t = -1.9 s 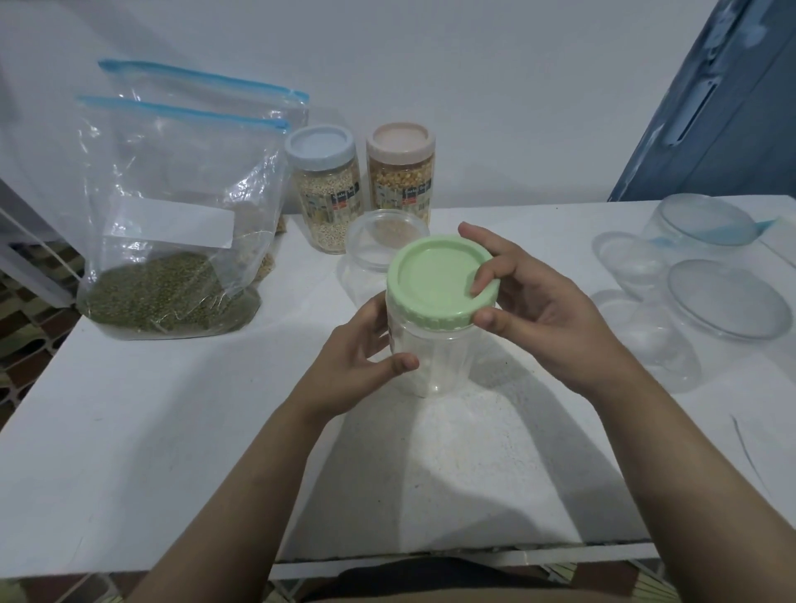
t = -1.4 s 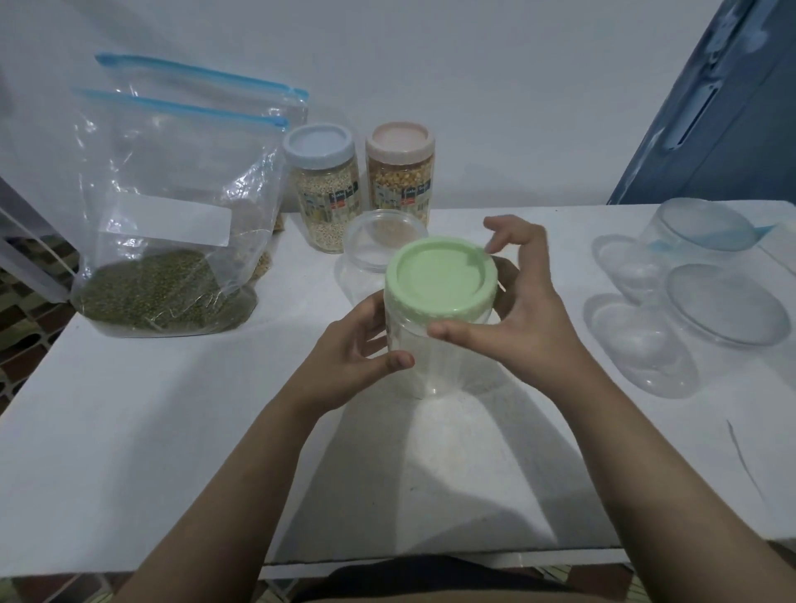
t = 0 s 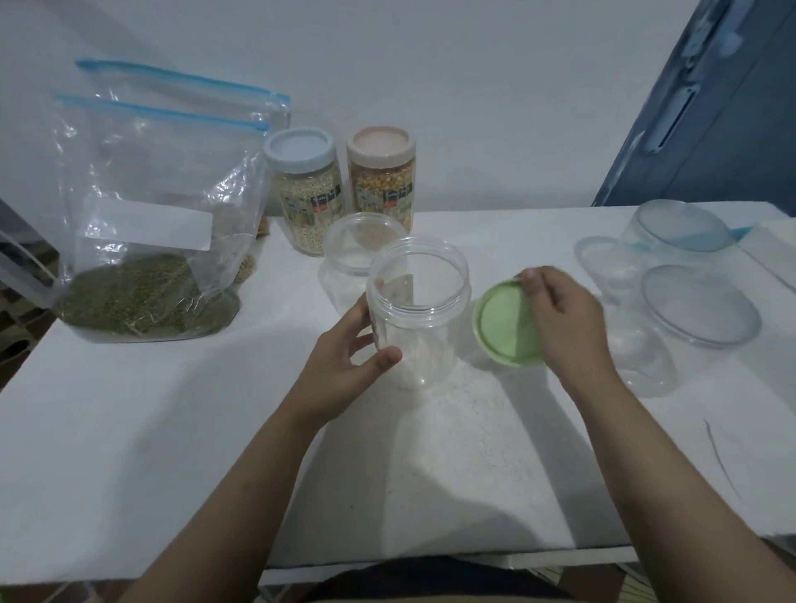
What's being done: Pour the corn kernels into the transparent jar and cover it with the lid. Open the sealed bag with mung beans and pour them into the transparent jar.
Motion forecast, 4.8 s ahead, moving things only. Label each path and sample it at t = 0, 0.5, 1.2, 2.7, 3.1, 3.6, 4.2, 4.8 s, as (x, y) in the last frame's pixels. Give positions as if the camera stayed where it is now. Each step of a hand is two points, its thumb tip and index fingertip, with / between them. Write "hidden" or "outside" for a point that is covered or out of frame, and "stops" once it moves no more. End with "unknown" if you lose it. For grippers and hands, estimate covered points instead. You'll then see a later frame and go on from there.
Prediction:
green jar lid: (512, 323) (503, 363) stops
zip bag of mung beans: (157, 224) (157, 224) (157, 224) outside outside outside outside outside
left hand: (410, 342)/(389, 283) (375, 318)/(366, 284) (62, 204)/(62, 196) outside outside outside outside outside
right hand: (530, 270)/(516, 288) (535, 275)/(515, 290) (200, 200)/(193, 204) outside outside (45, 172)/outside outside outside

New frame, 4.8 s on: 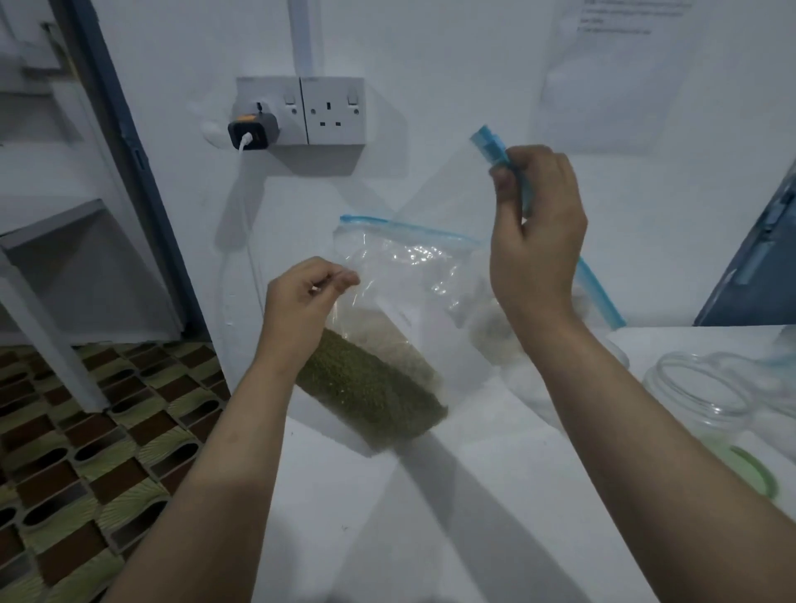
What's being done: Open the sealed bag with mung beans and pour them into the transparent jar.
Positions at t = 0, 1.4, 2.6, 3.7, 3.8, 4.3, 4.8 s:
zip bag of mung beans: (429, 329) (436, 343) (456, 354) (579, 257) (587, 260) (614, 272) (608, 262)
left hand: (353, 273)/(358, 282) (294, 314)/(301, 313) (327, 327)/(336, 329) (355, 196)/(376, 201) (360, 191)/(382, 198) (402, 165)/(431, 171) (412, 158)/(448, 156)
right hand: (511, 170)/(499, 175) (566, 233)/(554, 239) (573, 252)/(567, 260) outside outside outside (792, 144)/(783, 149)

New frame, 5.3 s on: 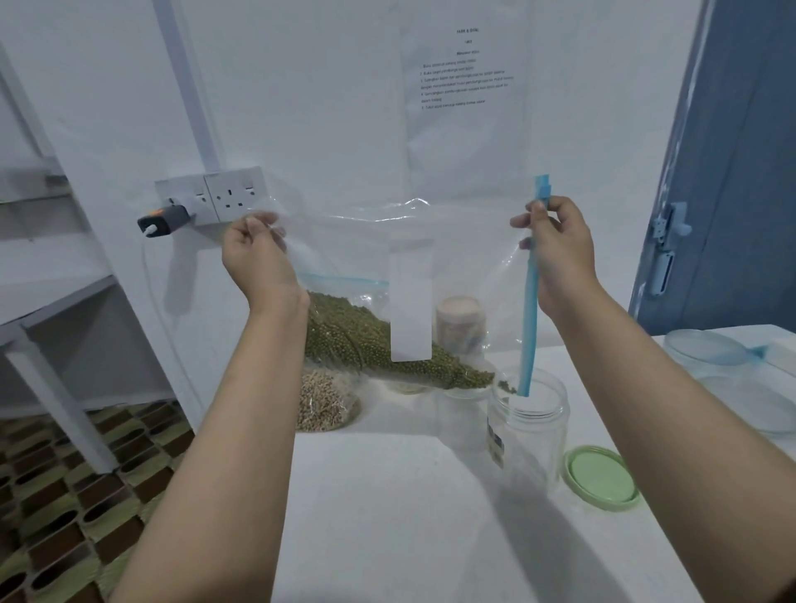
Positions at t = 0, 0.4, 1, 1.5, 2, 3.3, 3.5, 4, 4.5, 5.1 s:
zip bag of mung beans: (408, 298) (414, 282) (417, 274) (417, 270) (418, 270) (425, 272) (427, 272) (426, 270) (426, 268) (423, 262)
left hand: (252, 224)/(267, 220) (257, 198)/(272, 197) (268, 176)/(279, 171) (270, 163)/(281, 160) (279, 164)/(289, 159) (290, 161)/(299, 156) (291, 156)/(300, 153) (292, 148)/(301, 144) (290, 142)/(300, 137) (287, 137)/(299, 132)
right hand: (541, 202)/(529, 205) (552, 195)/(543, 197) (563, 196)/(552, 196) (561, 198)/(551, 197) (562, 202)/(553, 201) (570, 208)/(561, 206) stops

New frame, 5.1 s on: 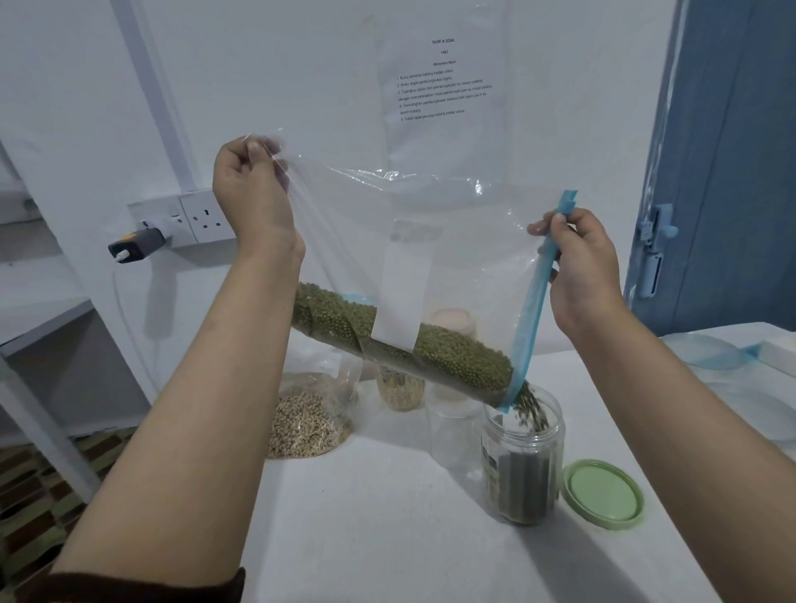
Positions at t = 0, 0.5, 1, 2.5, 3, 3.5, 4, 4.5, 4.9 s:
left hand: (257, 156)/(268, 151) (262, 153)/(274, 150) (266, 154)/(278, 149) (273, 142)/(284, 141) (272, 140)/(286, 139) (271, 133)/(286, 132) stops
right hand: (555, 218)/(547, 216) (556, 220)/(549, 216) (558, 222)/(550, 221) (571, 225)/(562, 222) stops

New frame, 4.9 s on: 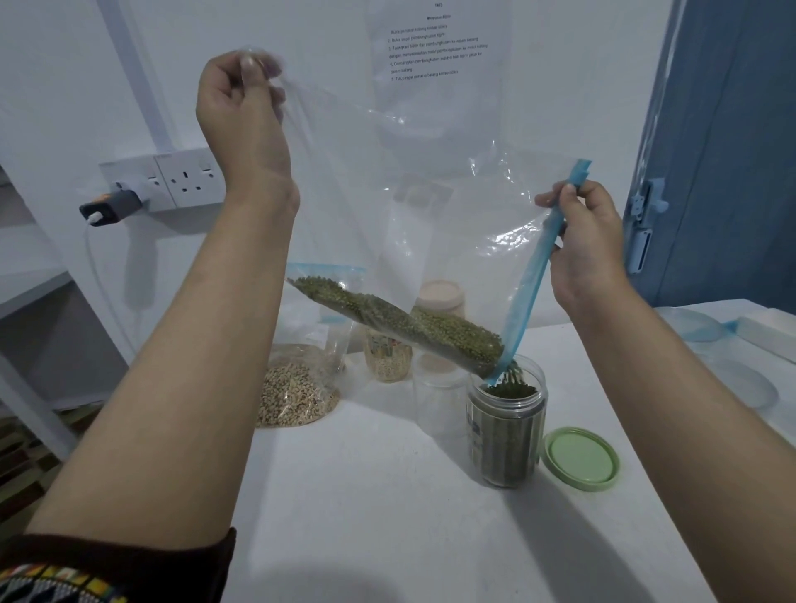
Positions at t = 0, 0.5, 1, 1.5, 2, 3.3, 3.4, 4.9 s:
zip bag of mung beans: (405, 244) (406, 247) (419, 259) (420, 259) (420, 254) (404, 248) stops
left hand: (252, 74)/(267, 72) (256, 88)/(268, 94) (291, 162)/(294, 112) (283, 133)/(284, 113) (280, 131)/(283, 116) (258, 115)/(256, 99) (259, 116)/(257, 98) (254, 89)/(253, 87)

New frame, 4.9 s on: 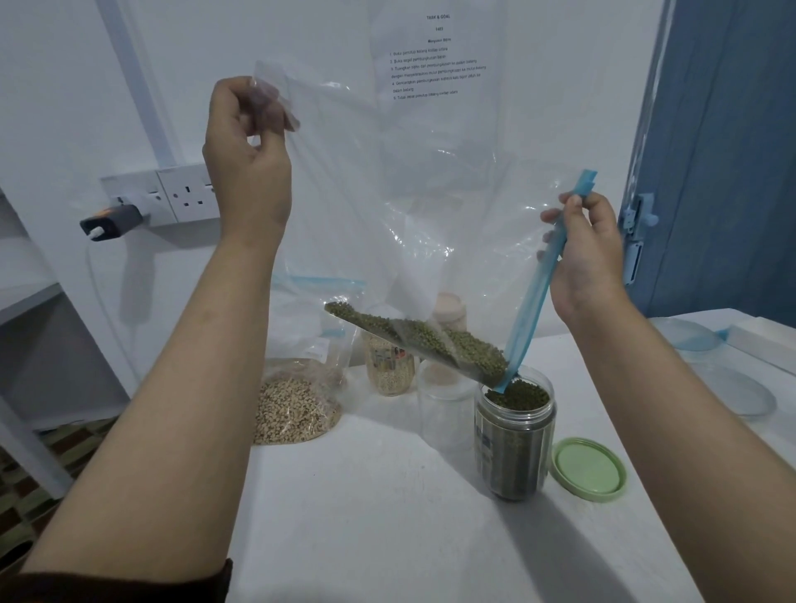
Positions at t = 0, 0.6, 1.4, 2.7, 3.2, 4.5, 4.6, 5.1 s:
zip bag of mung beans: (417, 257) (418, 257) (417, 258) (398, 260) (374, 289) (360, 332) (360, 334) (362, 327)
left hand: (271, 109)/(272, 107) (270, 112)/(273, 107) (266, 114)/(265, 109) (242, 142)/(241, 139) (208, 216)/(203, 217) (206, 310)/(201, 309) (206, 312)/(203, 311) (211, 315)/(205, 314)
right hand: (572, 198)/(559, 195) (572, 199)/(559, 196) (572, 195)/(560, 194) (553, 188)/(538, 188) (518, 189)/(505, 195) (480, 304)/(471, 281) (482, 307)/(466, 284) (485, 287)/(479, 276)

